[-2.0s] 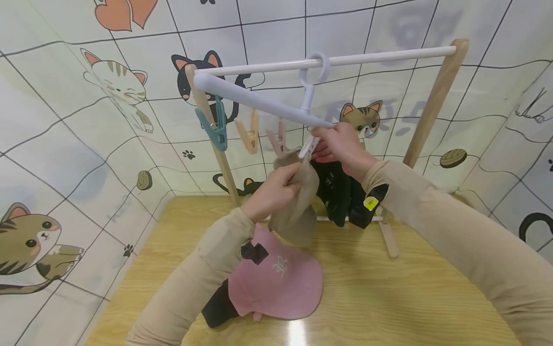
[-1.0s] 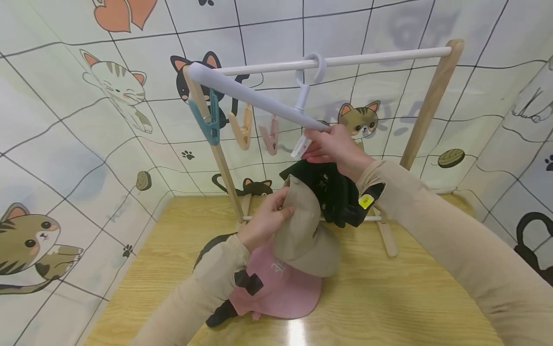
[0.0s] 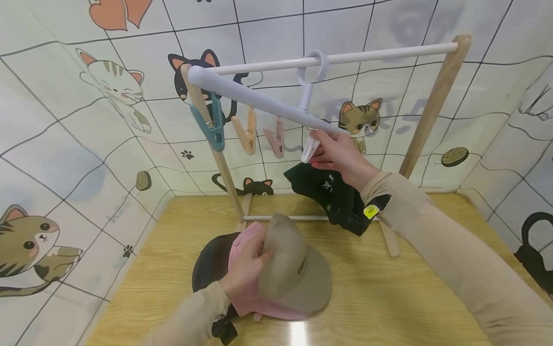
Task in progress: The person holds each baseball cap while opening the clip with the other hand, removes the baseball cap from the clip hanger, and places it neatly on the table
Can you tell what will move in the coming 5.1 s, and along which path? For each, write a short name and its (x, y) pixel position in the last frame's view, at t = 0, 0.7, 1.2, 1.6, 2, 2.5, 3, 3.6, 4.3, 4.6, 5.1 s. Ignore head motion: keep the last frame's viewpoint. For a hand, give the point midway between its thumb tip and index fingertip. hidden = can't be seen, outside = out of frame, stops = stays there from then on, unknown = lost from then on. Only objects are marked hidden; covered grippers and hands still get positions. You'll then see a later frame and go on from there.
beige baseball cap: (292, 269) (291, 277) (289, 279) (289, 277) (290, 276) (296, 289) stops
dark green baseball cap: (328, 191) (328, 191) (328, 191) (328, 191) (328, 191) (328, 191) (328, 191) (328, 191) (330, 180) (333, 182) (338, 201)
lavender clip hanger: (300, 115) (301, 117) (298, 116) (294, 115) (294, 114) (293, 115) (283, 117) (286, 117) stops
left hand: (278, 246) (271, 272) (266, 284) (265, 283) (259, 286) (256, 262) (274, 238) (314, 214) (349, 179) (346, 178) (351, 181)
right hand: (315, 136) (320, 138) (330, 141) (342, 134) (352, 133) (364, 131) (365, 125) (370, 115) (371, 111) (371, 112) (378, 120)

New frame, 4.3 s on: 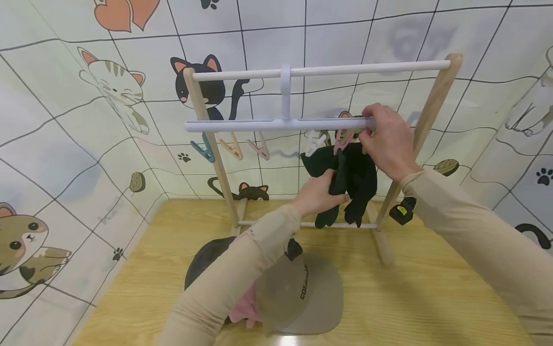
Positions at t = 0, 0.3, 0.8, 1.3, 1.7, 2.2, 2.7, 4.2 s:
dark green baseball cap: (334, 184) (338, 186) (345, 204) (350, 210) (351, 212) (339, 214) (330, 215) (321, 270)
lavender clip hanger: (285, 124) (285, 124) (288, 126) (293, 124) (298, 124) (315, 122) stops
left hand: (346, 186) (342, 184) (348, 187) (352, 189) (355, 189) (346, 188) (337, 192) (316, 243)
right hand: (368, 120) (368, 121) (374, 129) (358, 143) (352, 148) stops

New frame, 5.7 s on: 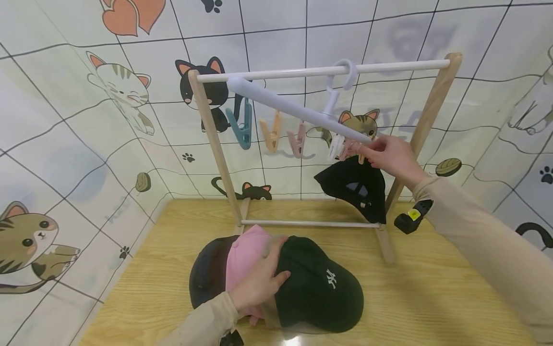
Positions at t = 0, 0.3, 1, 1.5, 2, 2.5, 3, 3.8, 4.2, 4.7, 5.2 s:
black baseball cap: (357, 188) (357, 188) (357, 188) (357, 188) (357, 188) (342, 198) (340, 211) (332, 212) (332, 212) (328, 211) (339, 238)
lavender clip hanger: (325, 121) (319, 119) (301, 122) (281, 123) (278, 123) (277, 123) (277, 123) (274, 123) (265, 124) (272, 124) (283, 124)
left hand: (292, 254) (292, 257) (284, 249) (300, 231) (330, 214) (359, 201) (350, 196) (353, 191) (355, 196) (347, 190) (347, 199)
right hand: (365, 150) (373, 143) (367, 141) (359, 141) (357, 144) (358, 145) (359, 142) (353, 154) (350, 156) (352, 154) (362, 146)

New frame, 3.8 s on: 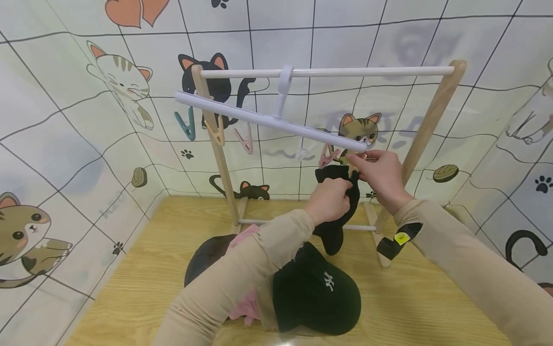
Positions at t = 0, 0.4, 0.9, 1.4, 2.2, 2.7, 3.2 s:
black baseball cap: (339, 213) (340, 214) (335, 212) (347, 240) (350, 240) (341, 273) (340, 284)
lavender clip hanger: (277, 122) (267, 123) (274, 123) (286, 124) (291, 123) (295, 120) (295, 120)
left hand: (354, 194) (356, 198) (348, 192) (348, 201) (346, 212) (342, 239) (318, 266)
right hand: (355, 156) (352, 158) (354, 156) (364, 148) (375, 145) (385, 166) (394, 183)

